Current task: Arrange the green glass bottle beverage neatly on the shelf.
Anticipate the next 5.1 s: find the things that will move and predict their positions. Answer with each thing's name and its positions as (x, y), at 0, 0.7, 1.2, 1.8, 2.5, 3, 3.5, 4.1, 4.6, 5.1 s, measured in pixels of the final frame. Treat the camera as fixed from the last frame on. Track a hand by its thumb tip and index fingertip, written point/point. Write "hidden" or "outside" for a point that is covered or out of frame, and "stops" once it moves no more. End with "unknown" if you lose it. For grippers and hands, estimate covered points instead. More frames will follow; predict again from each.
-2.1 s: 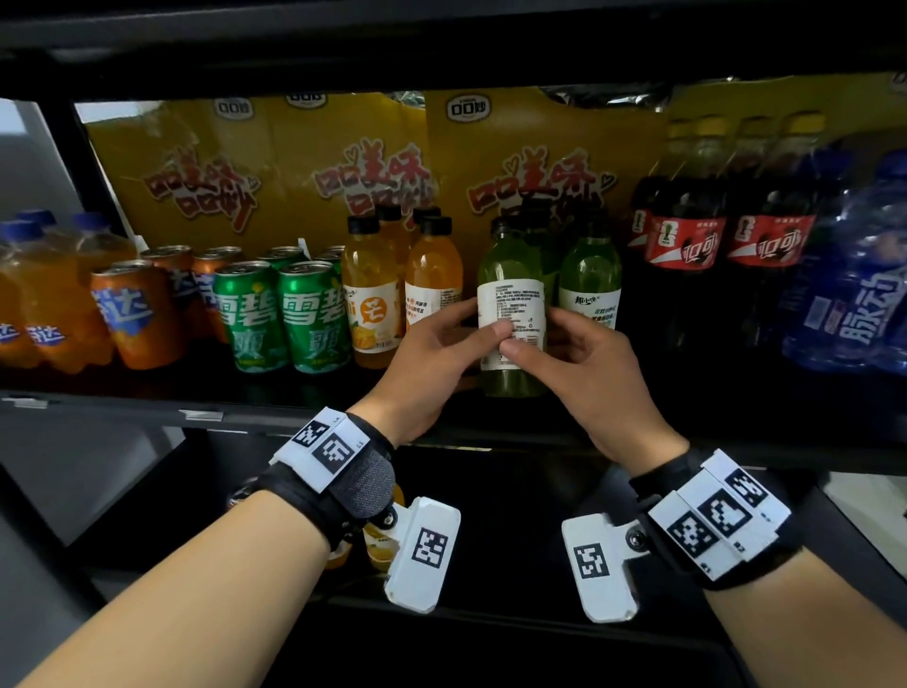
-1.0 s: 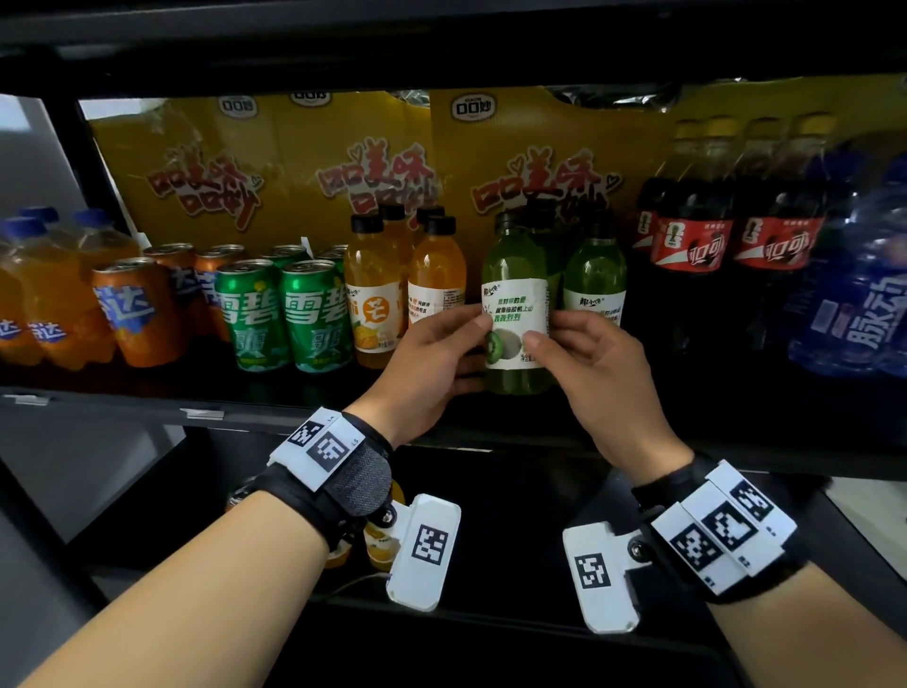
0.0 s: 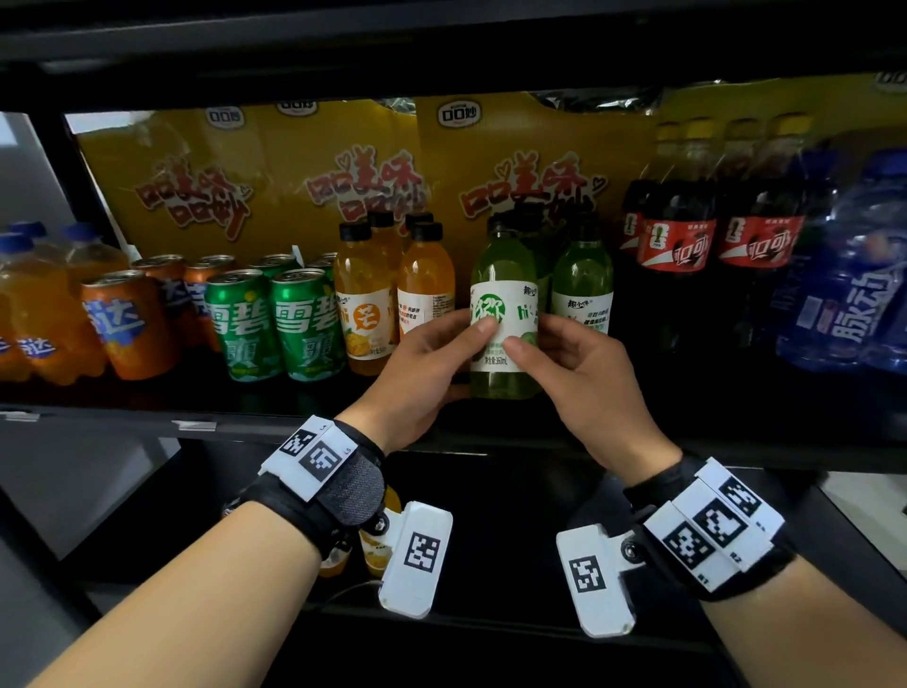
green kiwi juice bottle: (505, 311) (493, 309) (500, 301) (518, 300) (511, 303) (508, 309) (575, 338) (670, 328) stops
green kiwi juice bottle: (582, 287) (582, 287) (582, 287) (582, 287) (582, 287) (582, 287) (591, 292) (598, 296) (580, 303) (496, 299)
left hand: (489, 321)/(502, 312) (478, 327)/(475, 307) (494, 275)/(517, 300) (493, 251)/(525, 299) (505, 348)/(482, 268) (512, 360)/(481, 283) (588, 376)/(557, 316) (598, 307)/(553, 279) (584, 320)/(556, 297) (488, 298)/(496, 287)
right hand: (507, 343)/(511, 317) (514, 342)/(522, 315) (535, 310)/(516, 318) (548, 241)/(527, 324) (484, 351)/(509, 267) (478, 349)/(518, 260) (546, 321)/(574, 264) (631, 342)/(692, 270) (632, 297)/(657, 257) (487, 332)/(510, 286)

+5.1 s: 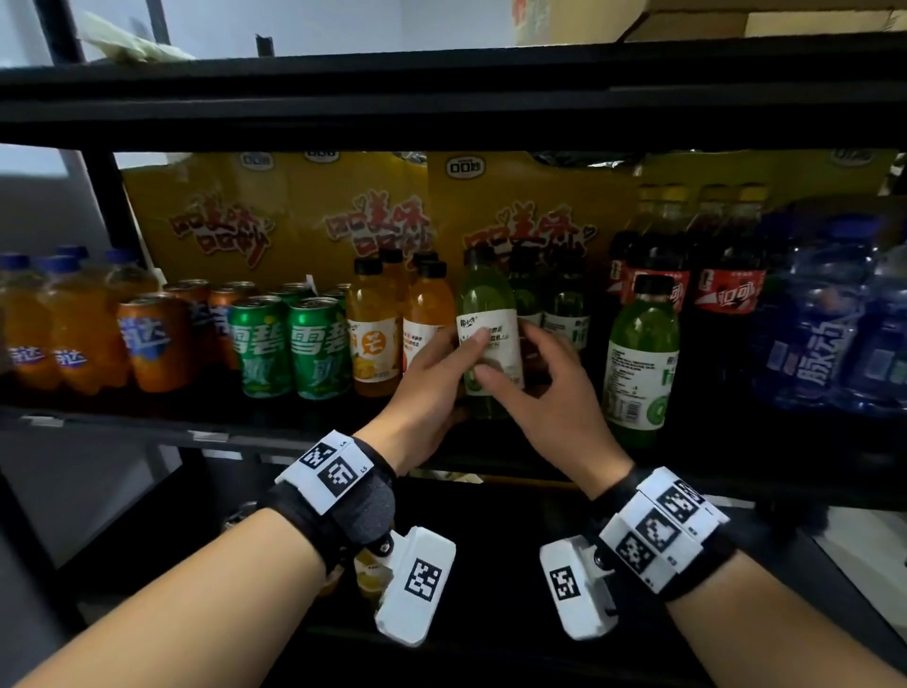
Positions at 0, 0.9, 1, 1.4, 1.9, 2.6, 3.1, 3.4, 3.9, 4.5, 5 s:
green kiwi juice bottle: (488, 332) (501, 339) (495, 338) (500, 335) (499, 337) (506, 335) (503, 334) (500, 333) (498, 336) (497, 338) (485, 362)
left hand: (484, 331)/(491, 321) (476, 362)/(477, 321) (481, 364)/(476, 327) (474, 360)/(488, 335) (482, 365)/(491, 342) (483, 364)/(489, 337) (478, 363)/(477, 331) (480, 378)/(473, 332) (494, 377)/(476, 342) (471, 342)/(490, 339) (476, 305)/(503, 353)
right hand: (481, 361)/(504, 321) (508, 365)/(517, 337) (509, 364)/(516, 342) (509, 357)/(509, 335) (504, 365)/(517, 342) (515, 354)/(515, 344) (516, 355)/(521, 343) (512, 355)/(516, 344) (515, 352)/(508, 344) (516, 330)/(502, 333) (520, 321)/(491, 352)

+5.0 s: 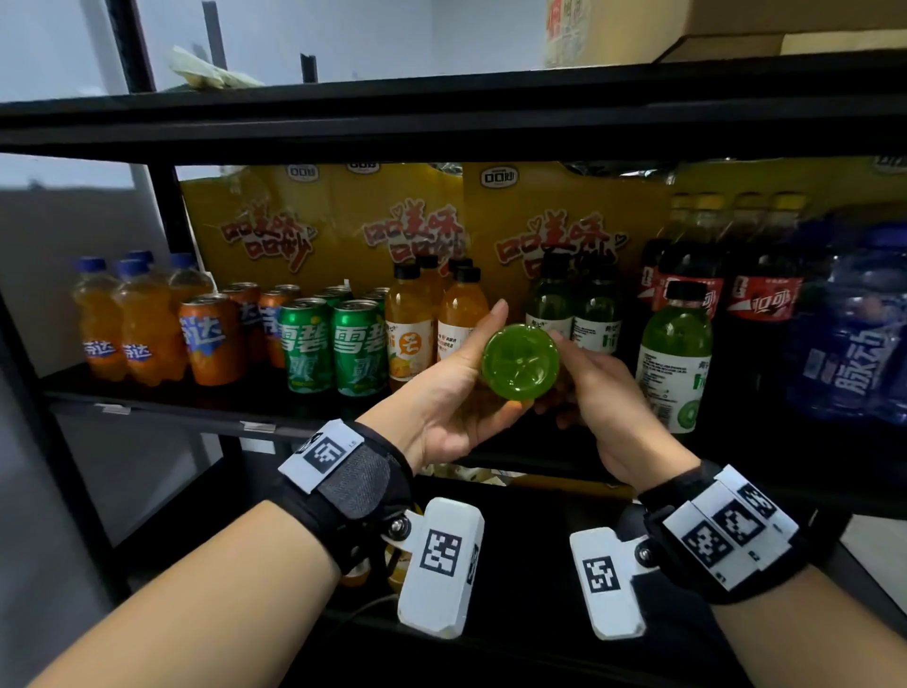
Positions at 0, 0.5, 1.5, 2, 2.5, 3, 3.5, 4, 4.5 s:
green kiwi juice bottle: (520, 362) (545, 340) (583, 343) (765, 368) (756, 372) (739, 357) stops
green kiwi juice bottle: (551, 298) (551, 298) (551, 298) (551, 298) (551, 298) (551, 298) (544, 322) (548, 348) (521, 345)
left hand: (513, 307)/(537, 355) (543, 390)/(520, 311) (573, 376)/(574, 336) (655, 374)/(627, 340) (678, 385)/(649, 347) (541, 411)/(532, 384) (519, 410)/(528, 402) (563, 383)/(556, 356) (528, 368)/(530, 342)
right hand: (553, 325)/(524, 354) (512, 372)/(534, 326) (557, 337)/(573, 306) (724, 346)/(783, 312) (707, 365)/(754, 336) (588, 297)/(596, 267) (540, 289)/(526, 265) (552, 275)/(561, 241) (536, 351)/(550, 335)

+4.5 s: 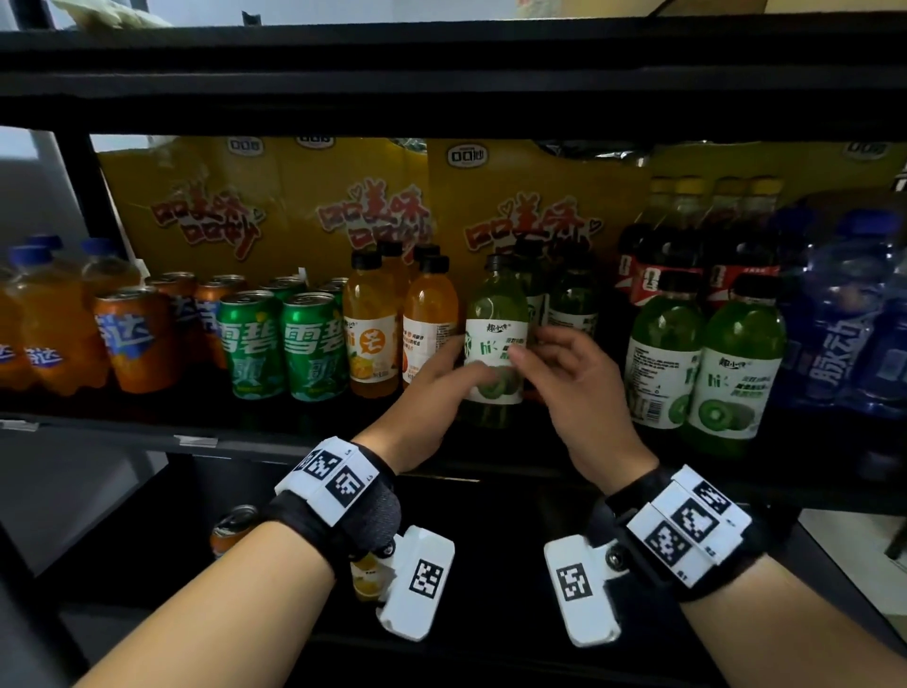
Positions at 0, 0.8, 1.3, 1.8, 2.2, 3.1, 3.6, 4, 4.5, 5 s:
green kiwi juice bottle: (496, 342) (515, 331) (514, 333) (522, 327) (517, 326) (510, 328) (516, 337) (517, 331) (510, 367) (500, 349)
left hand: (504, 368)/(505, 338) (503, 374)/(494, 321) (502, 375)/(506, 344) (507, 377)/(500, 334) (499, 374)/(495, 344) (504, 364)/(487, 335) (504, 368)/(488, 323) (505, 362)/(510, 326) (515, 315)/(523, 347) (495, 381)/(493, 310)
right hand: (512, 349)/(526, 330) (515, 360)/(520, 337) (514, 360)/(523, 337) (516, 354)/(520, 334) (524, 353)/(527, 336) (515, 356)/(523, 333) (517, 352)/(515, 338) (533, 342)/(525, 335) (549, 326)/(519, 364) (492, 387)/(516, 317)

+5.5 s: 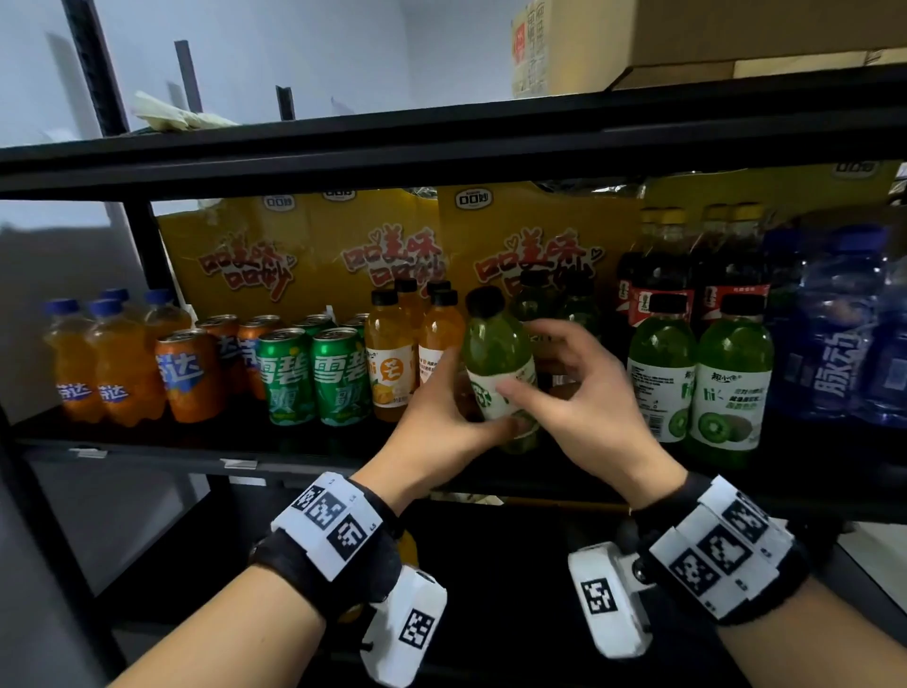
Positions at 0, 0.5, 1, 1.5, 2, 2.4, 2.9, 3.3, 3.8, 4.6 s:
green kiwi juice bottle: (500, 369) (426, 370) (408, 367) stops
green kiwi juice bottle: (577, 308) (577, 308) (567, 335) (544, 347) (514, 357) (517, 359) (519, 355) (518, 360) (521, 354) (525, 360)
left hand: (525, 414)/(496, 345) (454, 406)/(414, 362) (438, 403)/(399, 365) (460, 358)/(452, 334) (539, 391)/(522, 364) (523, 395)/(526, 363) (508, 377)/(506, 344) (510, 384)/(520, 355) (507, 375)/(512, 349) (518, 390)/(521, 368)
right hand: (496, 384)/(521, 324) (497, 331)/(511, 305) (539, 314)/(584, 271) (527, 340)/(562, 305) (509, 360)/(531, 325) (527, 374)/(536, 355) (535, 372)/(536, 359) (535, 374)/(538, 360) (536, 379)/(535, 363) (528, 378)/(530, 364)

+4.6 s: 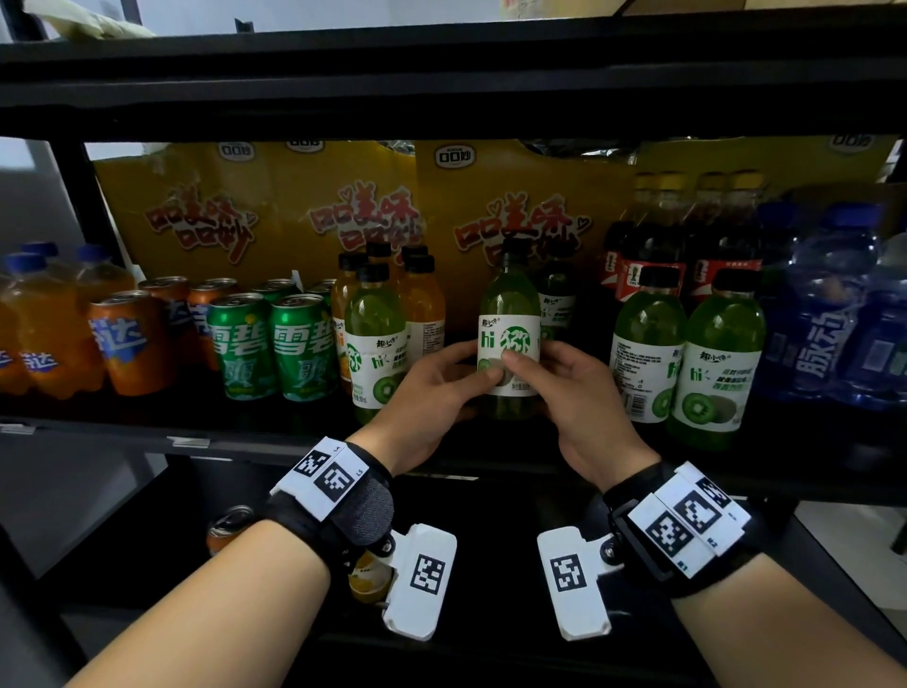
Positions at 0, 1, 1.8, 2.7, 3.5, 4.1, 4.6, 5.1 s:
green kiwi juice bottle: (376, 346) (376, 346) (376, 346) (376, 346) (365, 326) (353, 339) stops
green kiwi juice bottle: (509, 332) (506, 326) (506, 326) (502, 324) (468, 324) (416, 351) (408, 355) (408, 355)
left hand: (497, 366)/(501, 342) (483, 351)/(499, 341) (479, 349)/(491, 325) (529, 361)/(477, 291) (409, 325)/(374, 262) (367, 343)/(333, 277) (508, 423)/(535, 394) (513, 422)/(522, 414)
right hand: (508, 353)/(511, 338) (532, 344)/(531, 336) (523, 341)/(510, 335) (514, 299)/(533, 290) (442, 315)/(468, 268) (377, 328)/(432, 296) (513, 272)/(513, 267) (491, 253)/(489, 236)

